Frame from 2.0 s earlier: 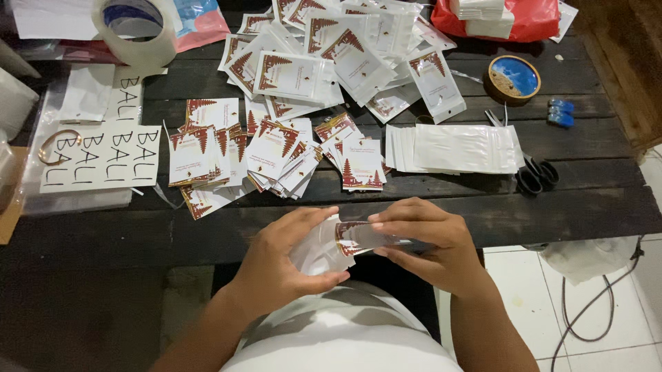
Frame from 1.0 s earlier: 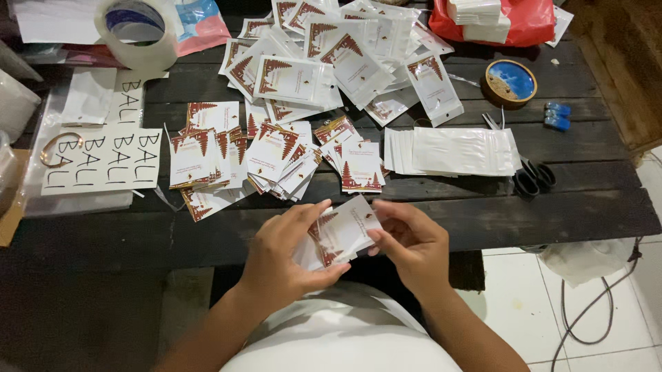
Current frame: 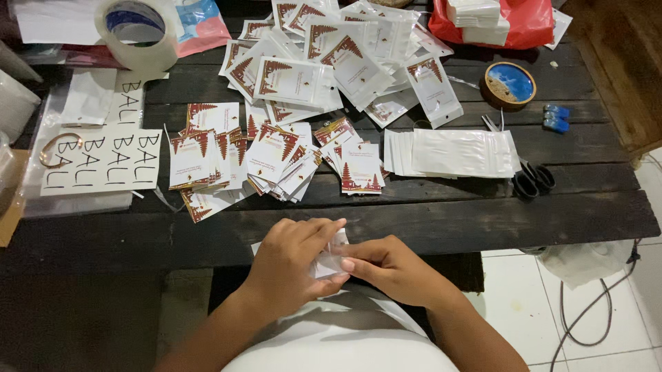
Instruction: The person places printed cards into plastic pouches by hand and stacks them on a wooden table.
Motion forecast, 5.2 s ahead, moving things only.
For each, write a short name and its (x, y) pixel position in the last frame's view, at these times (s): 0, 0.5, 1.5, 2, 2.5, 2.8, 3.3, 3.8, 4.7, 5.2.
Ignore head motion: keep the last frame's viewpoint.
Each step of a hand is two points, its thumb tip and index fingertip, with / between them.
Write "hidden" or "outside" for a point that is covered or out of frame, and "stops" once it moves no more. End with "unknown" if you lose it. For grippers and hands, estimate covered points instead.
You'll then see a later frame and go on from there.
clear and white plastic pouch: (319, 257) (315, 229) (337, 218) (340, 218) (350, 203) (352, 197) (344, 205) (346, 191) (302, 74) (299, 80)
card with red tree print: (323, 258) (309, 230) (328, 219) (331, 220) (340, 203) (340, 196) (334, 204) (336, 188) (294, 77) (292, 82)
left hand: (347, 272)/(344, 224) (337, 256)/(300, 181) (299, 233)/(304, 190) (316, 250)/(313, 191) (310, 229)/(310, 187) (312, 226)/(328, 228) (307, 234)/(319, 249) (307, 207)/(315, 233) (265, 73)/(298, 83) (340, 170)/(366, 170)
right hand: (344, 264)/(326, 258) (356, 237)/(335, 223) (386, 224)/(368, 209) (389, 217)/(370, 207) (394, 212)/(379, 197) (395, 215)/(382, 195) (389, 220)/(373, 206) (401, 213)/(389, 193) (452, 172)/(453, 166) (463, 165)/(465, 161)

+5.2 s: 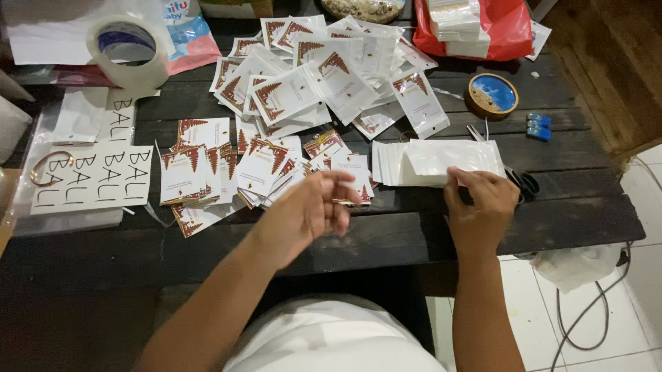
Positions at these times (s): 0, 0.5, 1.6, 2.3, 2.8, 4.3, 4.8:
clear and white plastic pouch: (451, 160) (382, 205) (340, 243) (304, 269) (314, 256) (304, 281) (306, 292)
left hand: (327, 182)/(353, 181) (333, 223)/(353, 217) (329, 289)/(309, 288) (281, 305)/(264, 324) (293, 290)/(270, 308) (322, 296)/(312, 248) (321, 318)/(326, 256)
right hand: (448, 174)/(450, 170) (372, 224)/(374, 235) (321, 292)/(329, 288) (288, 324)/(292, 312) (305, 291)/(316, 296) (333, 276)/(338, 267) (345, 299)/(325, 296)

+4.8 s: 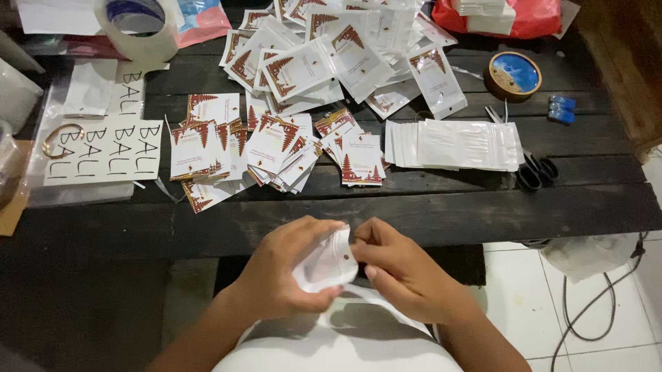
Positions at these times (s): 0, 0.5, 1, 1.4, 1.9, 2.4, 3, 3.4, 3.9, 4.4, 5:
clear and white plastic pouch: (326, 261) (320, 274) (316, 259) (273, 246) (300, 255) (290, 256) (294, 274) (295, 279) (301, 263) (305, 248) (312, 246)
card with red tree print: (361, 160) (361, 160) (361, 160) (361, 164) (338, 190) (343, 230) (383, 218) (376, 237) (376, 237) (370, 231) (366, 230)
left hand: (338, 291)/(344, 229) (331, 296)/(350, 253) (318, 276)/(336, 252) (261, 206)/(310, 211) (301, 238)/(336, 220) (294, 234)/(324, 226) (300, 232)/(351, 260) (307, 240)/(357, 280) (321, 225)/(358, 269) (332, 212)/(365, 252) (336, 210)/(367, 239)
right hand: (365, 270)/(342, 269) (335, 282)/(338, 277) (336, 291)/(327, 264) (370, 191)/(367, 181) (332, 228)/(337, 223) (354, 258)/(369, 178) (394, 225)/(395, 205) (388, 230)/(384, 233) (389, 228)/(375, 225) (385, 226)/(371, 223) (377, 224)/(362, 219)

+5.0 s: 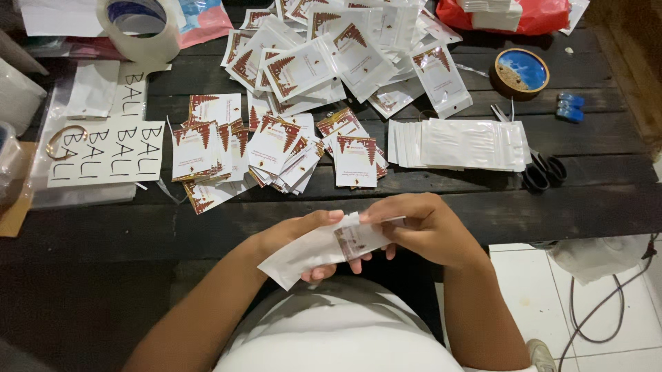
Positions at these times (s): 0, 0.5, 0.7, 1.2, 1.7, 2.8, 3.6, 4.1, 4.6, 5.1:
clear and white plastic pouch: (313, 250) (328, 178) (299, 194) (310, 189) (318, 198) (320, 197) (368, 49) (348, 67) stops
card with red tree print: (367, 236) (381, 201) (346, 221) (343, 217) (340, 218) (315, 193) (360, 44) (341, 63) stops
clear and white plastic pouch: (474, 144) (474, 144) (474, 144) (474, 144) (474, 144) (474, 144) (474, 144) (474, 144) (474, 142) (387, 182)
left hand: (337, 214)/(370, 243) (279, 181)/(336, 163) (327, 255)/(338, 156) (315, 244)/(356, 171) (324, 259)/(368, 185) (351, 227)/(370, 196) (328, 213)/(323, 189) (323, 208)/(319, 184) (327, 209)/(330, 193) (343, 216)/(349, 192)
right hand: (379, 228)/(364, 223) (379, 206)/(386, 187) (341, 226)/(347, 210) (346, 233)/(347, 233) (345, 222)/(343, 209) (351, 212)/(350, 215) (396, 77)/(396, 57) (458, 185)/(442, 151) (457, 153)/(459, 147) (390, 192)/(388, 195)

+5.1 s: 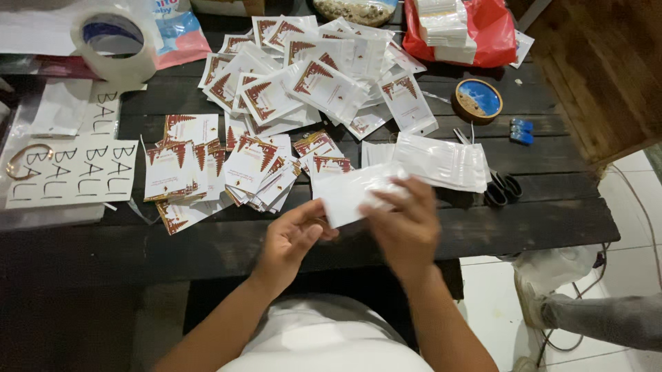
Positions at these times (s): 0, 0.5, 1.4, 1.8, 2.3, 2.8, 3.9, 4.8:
clear and white plastic pouch: (360, 193) (327, 200) (329, 201) (329, 213) (312, 216) (305, 220) (306, 272) (308, 270)
left hand: (321, 229)/(326, 206) (293, 207)/(303, 199) (335, 241)/(329, 222) (333, 241)/(335, 229) (329, 242)/(313, 263) (332, 247)/(320, 259) (335, 288)/(345, 269) (326, 269)/(345, 272)
right hand: (365, 205)/(363, 208) (378, 200)/(371, 192) (327, 240)/(336, 237) (332, 249)/(343, 241) (329, 247)/(336, 248) (347, 231)/(348, 232) (339, 278)/(340, 270) (337, 290)/(338, 283)

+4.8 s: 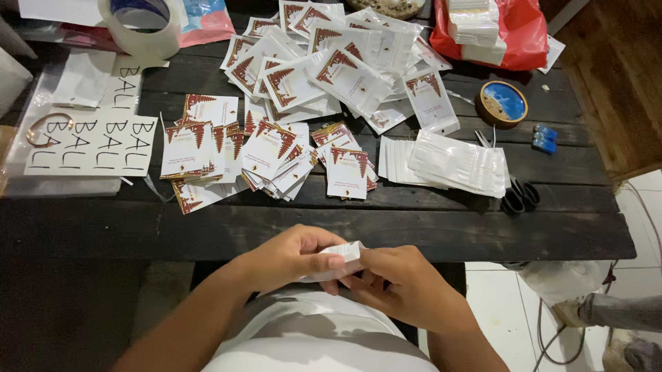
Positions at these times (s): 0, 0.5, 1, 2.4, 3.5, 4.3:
clear and white plastic pouch: (333, 260) (331, 234) (312, 226) (306, 252) stops
card with red tree print: (348, 173) (348, 173) (348, 173) (342, 217) (363, 253) (353, 253)
left hand: (341, 261)/(358, 267) (345, 258)/(343, 201) (335, 240)/(323, 197) (328, 275)/(331, 225) (334, 298)/(329, 222) (338, 290)/(333, 223)
right hand: (349, 284)/(351, 277) (352, 259)/(338, 222) (371, 209)/(362, 209) (346, 247)/(352, 228) (378, 272)/(365, 228) (363, 265)/(354, 241)

